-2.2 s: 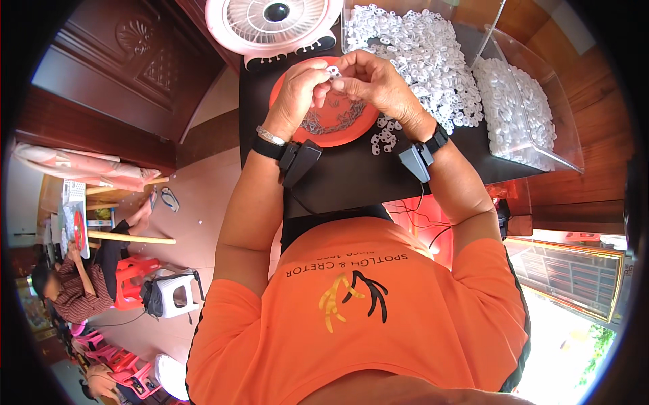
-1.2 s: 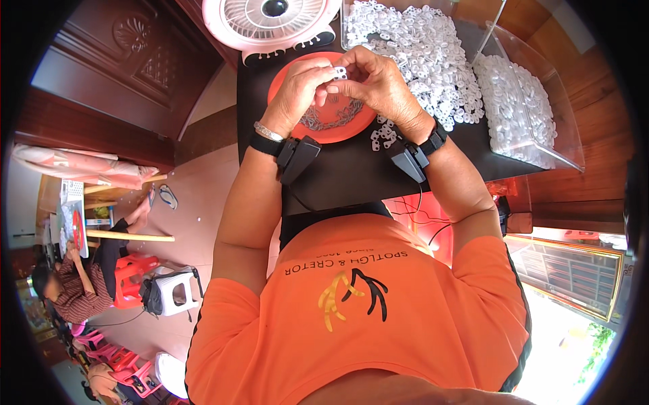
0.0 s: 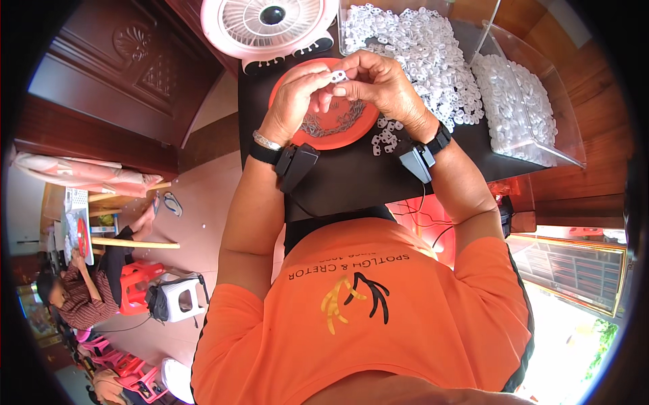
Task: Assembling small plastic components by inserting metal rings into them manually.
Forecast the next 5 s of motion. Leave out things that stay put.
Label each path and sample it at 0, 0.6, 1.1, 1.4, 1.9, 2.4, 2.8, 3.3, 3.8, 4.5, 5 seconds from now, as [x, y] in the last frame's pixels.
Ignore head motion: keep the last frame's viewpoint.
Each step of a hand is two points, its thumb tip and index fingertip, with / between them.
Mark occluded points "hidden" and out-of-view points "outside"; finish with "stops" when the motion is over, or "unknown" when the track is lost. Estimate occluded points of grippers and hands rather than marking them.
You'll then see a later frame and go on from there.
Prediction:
small white plastic buckle assembly: [339, 76] [339, 79] [344, 79] [338, 74] [434, 11] hidden hidden hidden hidden hidden hidden
white plastic plate with holes: hidden hidden hidden hidden hidden hidden [420, 109] [405, 95] [362, 92] [340, 75] [326, 70]
left hand: [326, 69]/[329, 88] [327, 72]/[328, 93] [330, 72]/[327, 91] [328, 67]/[333, 82] [323, 67]/[324, 84] [335, 69]/[333, 86] [352, 91]/[347, 105] [359, 91]/[356, 105] [358, 90]/[351, 107] [333, 74]/[340, 89] [326, 71]/[330, 83]
right hand: [339, 88]/[335, 73] [337, 92]/[341, 83] [338, 89]/[345, 83] [337, 89]/[335, 74] [440, 21]/[444, 11] [530, 70]/[535, 56] [427, 112]/[428, 106] [405, 94]/[405, 99] [366, 85]/[365, 90] [342, 73]/[349, 74] [342, 93]/[340, 88]

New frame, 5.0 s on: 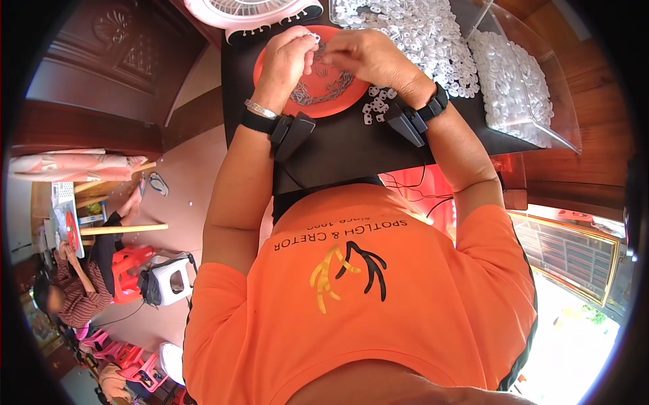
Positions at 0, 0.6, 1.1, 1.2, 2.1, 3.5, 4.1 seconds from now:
white plastic plate with holes: [314, 37] [318, 40] [323, 42] [325, 42] [333, 50] [335, 52] [315, 40]
small metal pin: hidden hidden hidden [330, 46] [337, 43] [334, 47] [317, 35]
left hand: [315, 38]/[319, 50] [314, 40]/[320, 50] [321, 41]/[324, 52] [322, 41]/[324, 54] [329, 50]/[331, 63] [336, 51]/[335, 64] [314, 41]/[318, 53]
right hand: [332, 60]/[330, 55] [332, 64]/[331, 58] [333, 50]/[334, 53] [335, 45]/[339, 52] [340, 35]/[343, 49] [335, 40]/[338, 51] [369, 37]/[370, 38]

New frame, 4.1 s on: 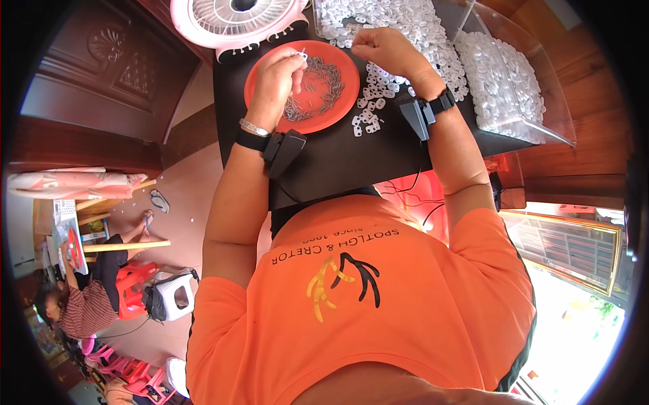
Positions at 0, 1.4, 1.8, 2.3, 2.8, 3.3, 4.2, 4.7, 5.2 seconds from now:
white plastic plate with holes: [302, 56] [316, 58] [320, 56] [311, 54] [318, 60] [318, 61] [315, 63] [318, 63] hidden
small metal pin: [303, 51] [318, 53] [315, 51] [312, 48] hidden hidden hidden hidden hidden
white oval plastic cover: hidden [380, 82] [321, 44] [322, 47] [320, 51] [319, 53] [315, 60] [318, 62] hidden
left hand: [301, 56]/[306, 69] [313, 57]/[318, 70] [313, 55]/[324, 63] [307, 54]/[315, 65] [315, 61]/[319, 72] [315, 60]/[319, 73] [309, 59]/[319, 67] [304, 61]/[317, 71] [301, 56]/[315, 64]
right hand: [355, 49]/[357, 49] [385, 85]/[381, 77] [329, 41]/[323, 37] [330, 45]/[327, 44] [329, 47]/[324, 45] [327, 51]/[322, 48] [315, 73]/[313, 57] [313, 71]/[315, 60] [330, 46]/[332, 35]

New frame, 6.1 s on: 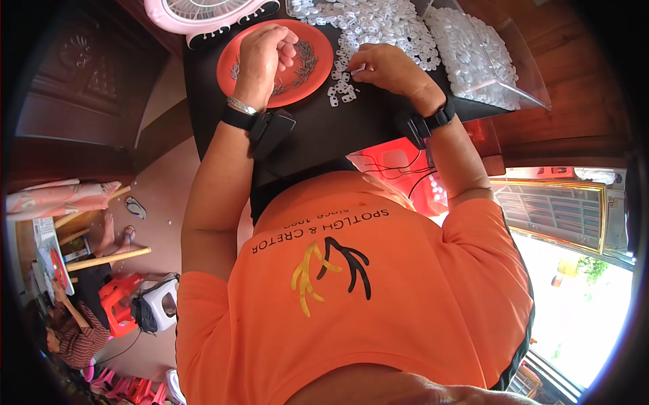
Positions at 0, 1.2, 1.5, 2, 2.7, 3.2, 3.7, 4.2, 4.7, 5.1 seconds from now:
white plastic plate with holes: hidden [367, 79] [392, 101] [368, 80] [296, 32] [284, 31] [274, 27] [261, 25] [267, 25] [287, 30]
left hand: [281, 30]/[294, 40] [285, 30]/[296, 40] [285, 31]/[296, 42] [292, 34]/[303, 46] [291, 34]/[298, 40] [283, 36]/[294, 41] [270, 27]/[280, 37] [262, 29]/[266, 40] [267, 28]/[273, 40] [285, 33]/[293, 46]
right hand: [358, 76]/[352, 68] [373, 79]/[367, 77] [405, 109]/[400, 106] [372, 73]/[365, 69] [304, 33]/[298, 28] [294, 32]/[292, 29] [284, 27]/[278, 25] [297, 54]/[291, 50] [291, 50]/[288, 42] [289, 26]/[286, 27]

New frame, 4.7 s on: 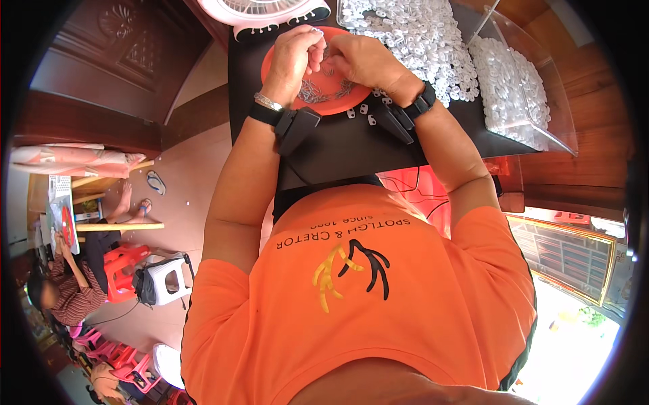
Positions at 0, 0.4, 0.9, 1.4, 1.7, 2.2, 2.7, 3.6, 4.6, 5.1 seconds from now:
white plastic plate with holes: [317, 31] [337, 40] [336, 39] [338, 41] stops
left hand: [318, 34]/[322, 48] [335, 43]/[340, 57] [335, 40]/[340, 55] [337, 43]/[339, 57] [337, 43]/[338, 57] [337, 43]/[338, 59] [337, 44]/[339, 58] [336, 43]/[339, 58] [339, 43]/[339, 60] [341, 46]/[341, 62]
right hand: [338, 59]/[335, 51] [339, 36]/[336, 36] [340, 31]/[343, 42] [340, 33]/[344, 42] [340, 32]/[343, 41] [339, 33]/[343, 42] [339, 35]/[342, 44] [340, 33]/[345, 44] [342, 34]/[345, 43] [339, 39]/[341, 45]

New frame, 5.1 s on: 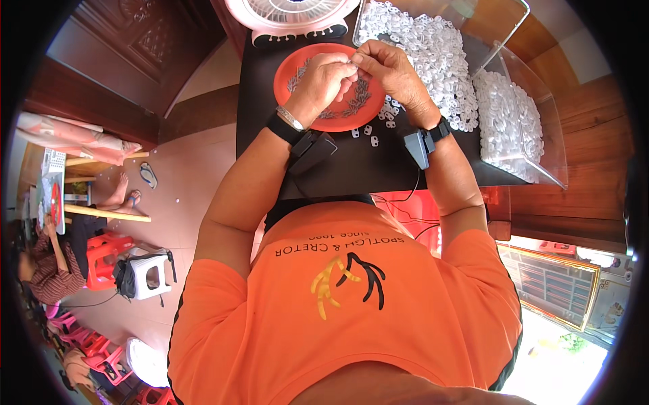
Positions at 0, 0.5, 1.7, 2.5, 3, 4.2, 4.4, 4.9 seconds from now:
white oval plastic cover: hidden hidden [377, 53] [367, 56] [365, 60] [356, 63] stops
right hand: [355, 58]/[355, 65] [415, 19]/[413, 31] [383, 51]/[373, 46] [371, 52]/[362, 50] [368, 56]/[361, 54] [356, 75]/[355, 58] [355, 75]/[352, 60] [350, 74]/[351, 61]

